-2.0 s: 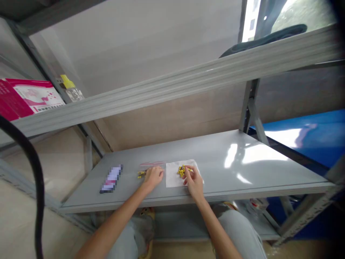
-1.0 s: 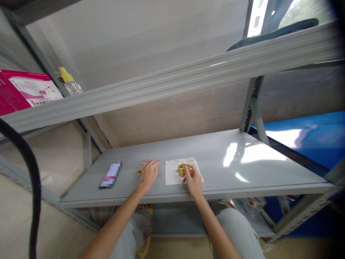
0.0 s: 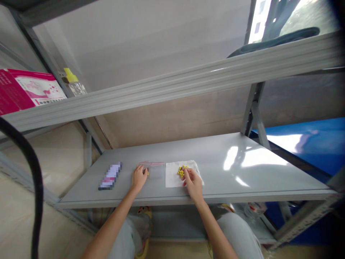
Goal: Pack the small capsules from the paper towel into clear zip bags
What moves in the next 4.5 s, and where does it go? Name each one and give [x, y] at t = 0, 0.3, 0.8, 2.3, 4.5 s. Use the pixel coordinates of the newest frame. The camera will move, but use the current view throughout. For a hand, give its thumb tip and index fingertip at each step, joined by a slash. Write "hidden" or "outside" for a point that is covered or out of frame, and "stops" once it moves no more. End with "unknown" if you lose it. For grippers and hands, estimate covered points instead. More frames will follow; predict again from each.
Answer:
small clear zip bag with red seal: [146, 170] [146, 170] [150, 170] [166, 183] [169, 179]
left hand: [146, 169]/[146, 166] [142, 169]/[145, 168] [147, 168]/[151, 164] [169, 174]/[170, 176] unknown
right hand: [185, 170]/[182, 172] [185, 170]/[182, 173] [183, 172]/[181, 173] [179, 175]/[178, 177] unknown

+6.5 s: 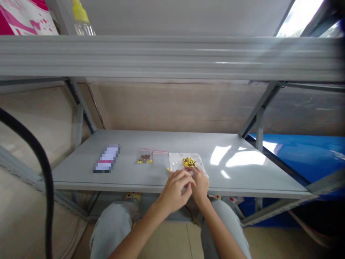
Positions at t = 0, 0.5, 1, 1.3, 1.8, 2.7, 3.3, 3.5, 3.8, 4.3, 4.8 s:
small clear zip bag with red seal: [171, 168] [176, 174] [169, 168] [170, 170] [173, 173] stops
left hand: [189, 187]/[196, 190] [176, 169]/[178, 173] [170, 164]/[169, 173] [171, 165]/[171, 174] [174, 167]/[170, 175] [174, 168]/[171, 175] [175, 169]/[170, 176] [173, 167]/[171, 175] [173, 166]/[171, 175] [174, 168]/[170, 176] [172, 165]/[170, 173]
right hand: [186, 171]/[186, 169] [179, 169]/[177, 165] [173, 171]/[168, 173] [173, 171]/[168, 170] [174, 171]/[171, 172] [173, 172]/[172, 178] [172, 173]/[172, 179] [173, 172]/[170, 176] [174, 171]/[172, 176] [171, 174]/[171, 179] [171, 173]/[171, 171]

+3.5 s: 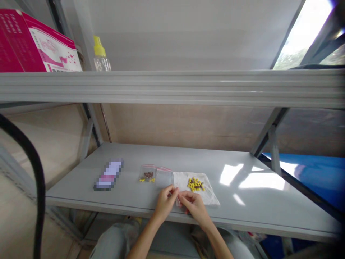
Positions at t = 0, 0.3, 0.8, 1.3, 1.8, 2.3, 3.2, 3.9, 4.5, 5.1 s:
small clear zip bag with red seal: [178, 196] [179, 197] [178, 198] [177, 196] [179, 197] [180, 201] [179, 196] [183, 198] [183, 193] [187, 192]
left hand: [179, 189]/[176, 198] [179, 188]/[176, 198] [180, 190]/[175, 199] [177, 187]/[175, 195] [179, 189]/[176, 197] [182, 191]/[178, 201] [180, 193]/[180, 199] [182, 196]/[183, 202] [183, 199]/[185, 201] [186, 204]/[187, 198]
right hand: [178, 196]/[176, 200] [179, 194]/[177, 200] [176, 197]/[176, 203] [176, 196]/[176, 193] [180, 194]/[177, 198] [179, 196]/[178, 202] [181, 196]/[180, 198] [187, 195]/[187, 197] [189, 200]/[182, 194] [184, 200]/[173, 196]

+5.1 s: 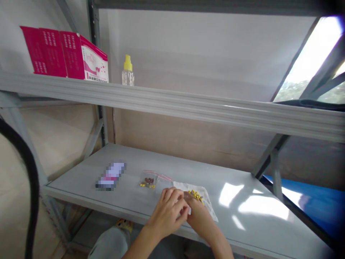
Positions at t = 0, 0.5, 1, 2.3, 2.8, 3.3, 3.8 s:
small clear zip bag with red seal: [187, 201] [190, 194] [196, 193] [205, 201] [204, 199] stops
left hand: [187, 212]/[188, 206] [190, 198]/[194, 194] [208, 195]/[200, 186] [203, 213]/[201, 194] stops
right hand: [184, 209]/[174, 203] [196, 197]/[191, 197] [202, 192]/[196, 193] [215, 199]/[215, 195] [213, 195]/[215, 191] [209, 196]/[208, 192] [211, 194]/[211, 189]

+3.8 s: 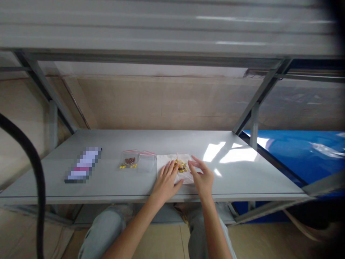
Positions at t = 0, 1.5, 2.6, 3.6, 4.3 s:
small clear zip bag with red seal: [183, 168] [182, 169] [182, 169] [155, 178] [151, 186]
left hand: [183, 181]/[180, 165] [182, 181]/[181, 165] [183, 180]/[180, 165] [148, 172]/[152, 180] [144, 172]/[147, 175]

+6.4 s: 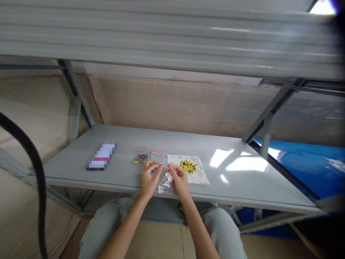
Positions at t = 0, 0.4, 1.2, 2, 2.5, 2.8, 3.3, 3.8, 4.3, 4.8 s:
small clear zip bag with red seal: [165, 179] [166, 180] [165, 181] [166, 182] [163, 183] [162, 186] [161, 182] [158, 185] [164, 181] [168, 190]
left hand: [163, 166]/[163, 168] [163, 168]/[164, 170] [162, 166]/[161, 170] [162, 167]/[163, 172] [164, 168]/[157, 177] [161, 168]/[156, 175] [159, 166]/[158, 172] [158, 168]/[156, 177] [167, 167]/[164, 173] [172, 177]/[167, 182]
right hand: [170, 167]/[168, 170] [169, 167]/[167, 171] [168, 168]/[166, 171] [172, 166]/[171, 173] [168, 168]/[169, 175] [167, 170]/[167, 176] [165, 170]/[163, 177] [165, 173]/[162, 184] [173, 173]/[166, 182] [176, 179]/[174, 187]

